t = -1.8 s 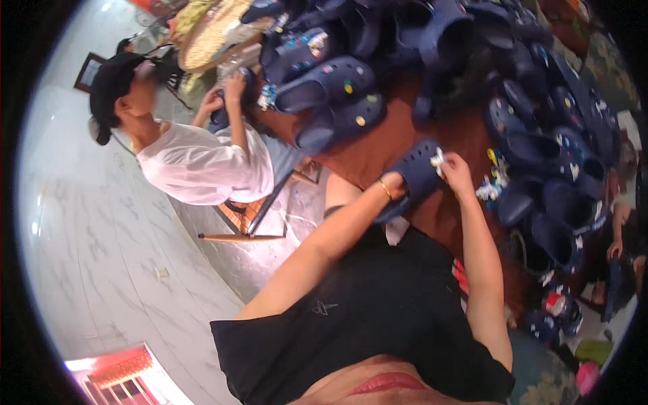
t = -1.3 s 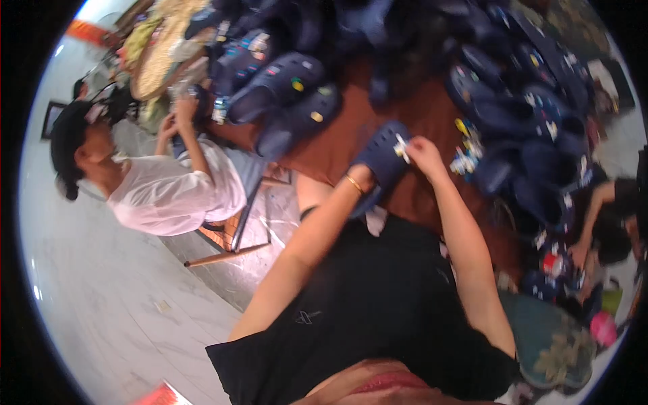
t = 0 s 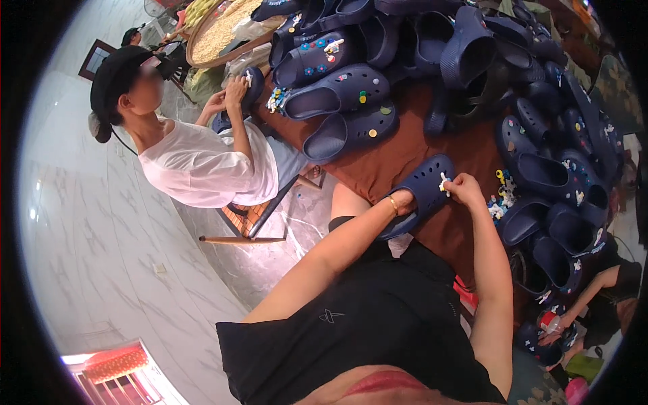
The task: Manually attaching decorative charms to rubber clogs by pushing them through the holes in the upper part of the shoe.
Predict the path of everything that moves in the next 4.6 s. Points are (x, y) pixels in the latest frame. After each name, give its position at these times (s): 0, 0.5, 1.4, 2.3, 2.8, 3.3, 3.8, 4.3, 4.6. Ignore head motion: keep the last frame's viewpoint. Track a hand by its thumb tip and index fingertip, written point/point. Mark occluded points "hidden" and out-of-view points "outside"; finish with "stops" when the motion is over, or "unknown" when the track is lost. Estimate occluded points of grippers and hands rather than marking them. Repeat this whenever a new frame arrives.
white cartoon charm: (444, 183) (453, 211) (447, 209) (442, 210) (447, 212) (440, 211) (445, 210) (448, 203) (441, 202)
round yellow charm: hidden hidden (485, 173) (441, 188) (444, 188) (434, 188) (440, 186) (440, 183) (433, 183)
round yellow-green charm: hidden hidden hidden hidden hidden hidden (472, 184) (422, 217) (415, 214)
left hand: (427, 190)/(431, 188) (426, 196)/(427, 203) (426, 191)/(430, 193) (426, 198)/(432, 193) (434, 207)/(440, 200) (426, 196)/(430, 196) (423, 190)/(427, 193) (423, 187)/(424, 192) (415, 195)/(413, 195)
right hand: (447, 186)/(455, 188) (498, 182)/(499, 183) (483, 175)/(484, 173) (442, 190)/(445, 187) (448, 191)/(450, 188) (492, 182)/(492, 182) (474, 184)/(476, 182) (426, 221)/(431, 218) (422, 216)/(428, 213)

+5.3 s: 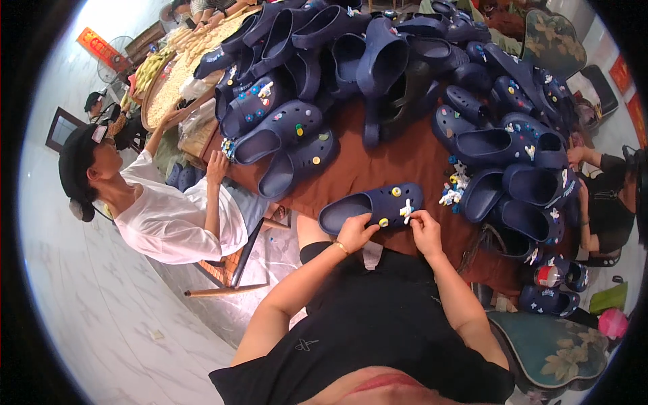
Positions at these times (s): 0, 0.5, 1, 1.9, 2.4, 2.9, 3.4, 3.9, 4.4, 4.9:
navy clog with white and yellow charms: (373, 209) (361, 34) (362, 30) (358, 46) stops
white cartoon charm: (407, 211) (386, 25) (382, 11) hidden hidden hidden hidden hidden hidden hidden
round yellow charm: (396, 191) (369, 12) (360, 8) hidden hidden hidden hidden hidden hidden hidden
round yellow-green charm: (383, 222) (355, 30) (377, 24) hidden hidden hidden hidden hidden hidden (373, 27)
navy clog with white cartoon charms: (493, 146) (493, 146) (493, 146) (415, 181) (384, 197) (385, 198) (378, 201) (375, 201) (375, 202) (356, 173)
white and blue cartoon charm: hidden hidden hidden hidden hidden (428, 192) (378, 177) (375, 182) (372, 181) (340, 160)
left hand: (379, 226)/(369, 223) (332, 44)/(330, 42) (352, 67)/(341, 48) (363, 216)/(354, 186) (376, 227)/(372, 206) (373, 228)/(378, 206) (371, 193)/(376, 193) (370, 194)/(370, 200) (367, 189)/(373, 192) (336, 174)/(339, 174)
right hand: (414, 221)/(415, 217) (418, 226)/(418, 222) (429, 215)/(429, 212) (394, 217)/(395, 208) (444, 201)/(446, 198) (431, 196)/(434, 191) (381, 176)/(383, 172) (379, 184)/(382, 177) (376, 179)/(375, 163) (466, 178)/(468, 173)

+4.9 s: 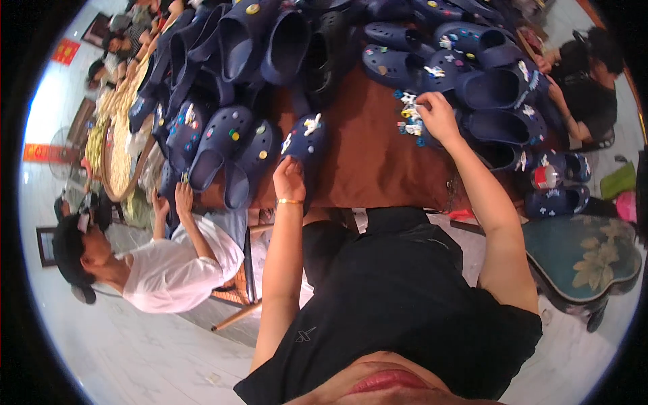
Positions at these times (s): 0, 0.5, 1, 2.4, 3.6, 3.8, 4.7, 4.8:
navy clog with white cartoon charms: (304, 150) (278, 152) (196, 109) (200, 38) stops
white and blue cartoon charm: (287, 144) (257, 145) (182, 96) hidden hidden hidden hidden hidden
navy clog with green and brown charms: (395, 68) (391, 66) (400, 67) (352, 89) (337, 165) stops
small pale pink charm: hidden hidden hidden hidden (390, 108) (378, 116) (347, 134) (346, 133)
left hand: (289, 158)/(292, 156) (257, 168)/(261, 166) (165, 122)/(167, 126) (324, 124)/(291, 87) (308, 195)/(307, 190) (323, 195)/(318, 191) (349, 191)/(339, 178) (348, 191)/(339, 178)
right hand: (419, 108)/(420, 103) (400, 78)/(409, 68) (403, 75)/(408, 72) (356, 124)/(352, 120) (390, 110)/(390, 108) (382, 116)/(382, 115) (345, 134)/(348, 130) (343, 135)/(346, 129)

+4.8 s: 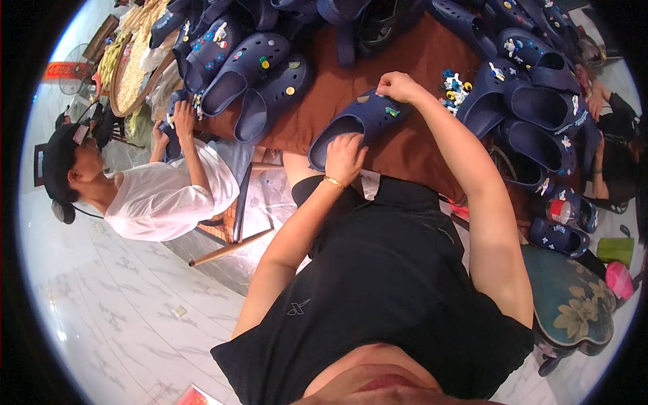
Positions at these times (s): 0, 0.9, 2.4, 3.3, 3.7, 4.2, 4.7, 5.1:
navy clog with green and brown charms: (359, 124) (362, 121) (363, 117) (425, 4) outside stops
small pale pink charm: (380, 93) (376, 89) (376, 85) outside hidden hidden hidden hidden
navy clog with round yellow and green charms: hidden (554, 75) (554, 75) (554, 75) (554, 75) (559, 69) (564, 63) (421, 98)
left hand: (367, 151)/(361, 137) (367, 146)/(362, 134) (387, 116)/(373, 123) (363, 126)/(354, 109) (361, 135)/(356, 120) (297, 68)/(314, 44) outside outside
right hand: (377, 94)/(380, 89) (436, 95)/(438, 88) (405, 126)/(409, 120) (431, 42)/(440, 28) (404, 4)/outside (531, 64)/(556, 54) (551, 85)/(563, 70) (410, 155)/(419, 139)

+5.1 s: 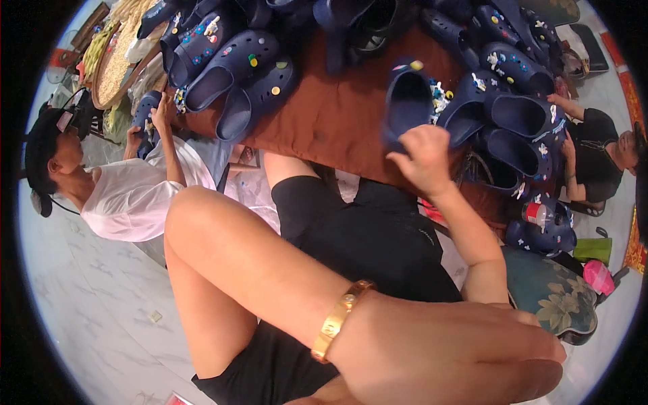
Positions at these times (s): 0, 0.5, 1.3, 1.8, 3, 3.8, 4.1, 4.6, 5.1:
navy clog with round yellow and green charms: (408, 104) (372, 126) (348, 110) (322, 106) stops
navy clog with lettering charms: (524, 114) (524, 114) (528, 118) (522, 113) (375, 119) (380, 123) (375, 125) (375, 124) (381, 123)
blue lettering charm: hidden hidden hidden (566, 105) (384, 87) (393, 96) (387, 90) (389, 95) hidden
white bunny charm: hidden hidden hidden (554, 97) (365, 101) (372, 105) stops
left hand: outside/(525, 382) (503, 393)/(573, 324) (320, 119)/(316, 113) (295, 128)/(292, 109) (395, 161)/(386, 137) (389, 167)/(383, 149) stops
right hand: (395, 159)/(405, 144) (376, 154)/(378, 148) (536, 124)/(563, 135) (541, 129)/(555, 125) (422, 98)/(418, 84) (402, 97)/(405, 89) (392, 96)/(390, 83) (392, 97)/(393, 91) (420, 96)/(424, 94)

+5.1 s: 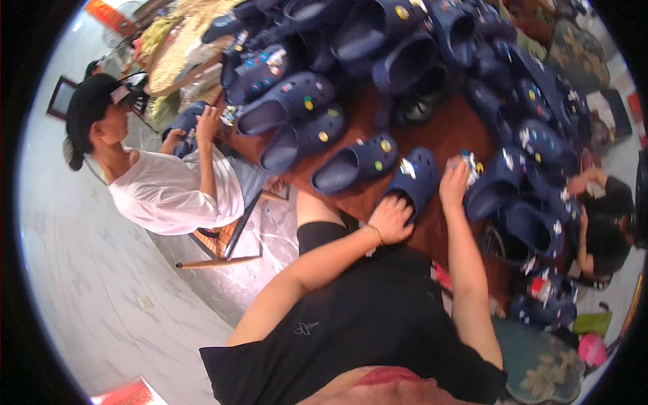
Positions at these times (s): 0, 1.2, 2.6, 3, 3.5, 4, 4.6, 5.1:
navy clog with lettering charms: (411, 185) (406, 190) (317, 136) (325, 136) stops
navy clog with flower and white charms: (547, 148) (547, 148) (538, 106) (414, 181) (404, 184) (403, 183) stops
white figure charm: hidden hidden hidden (439, 156) (425, 153) (420, 155) (413, 165) hidden
left hand: (413, 227)/(409, 211) (410, 226)/(407, 212) (320, 175)/(314, 153) (386, 219)/(397, 210) (402, 203)/(403, 200) (403, 204)/(402, 202) (393, 203)/(391, 202) (399, 203)/(396, 201)
right hand: (451, 165)/(455, 163) (449, 155)/(453, 158) (542, 129)/(546, 135) (420, 206)/(420, 205) (426, 155)/(432, 143) (420, 160)/(426, 151) (416, 166)/(418, 164) (413, 173)/(420, 169)

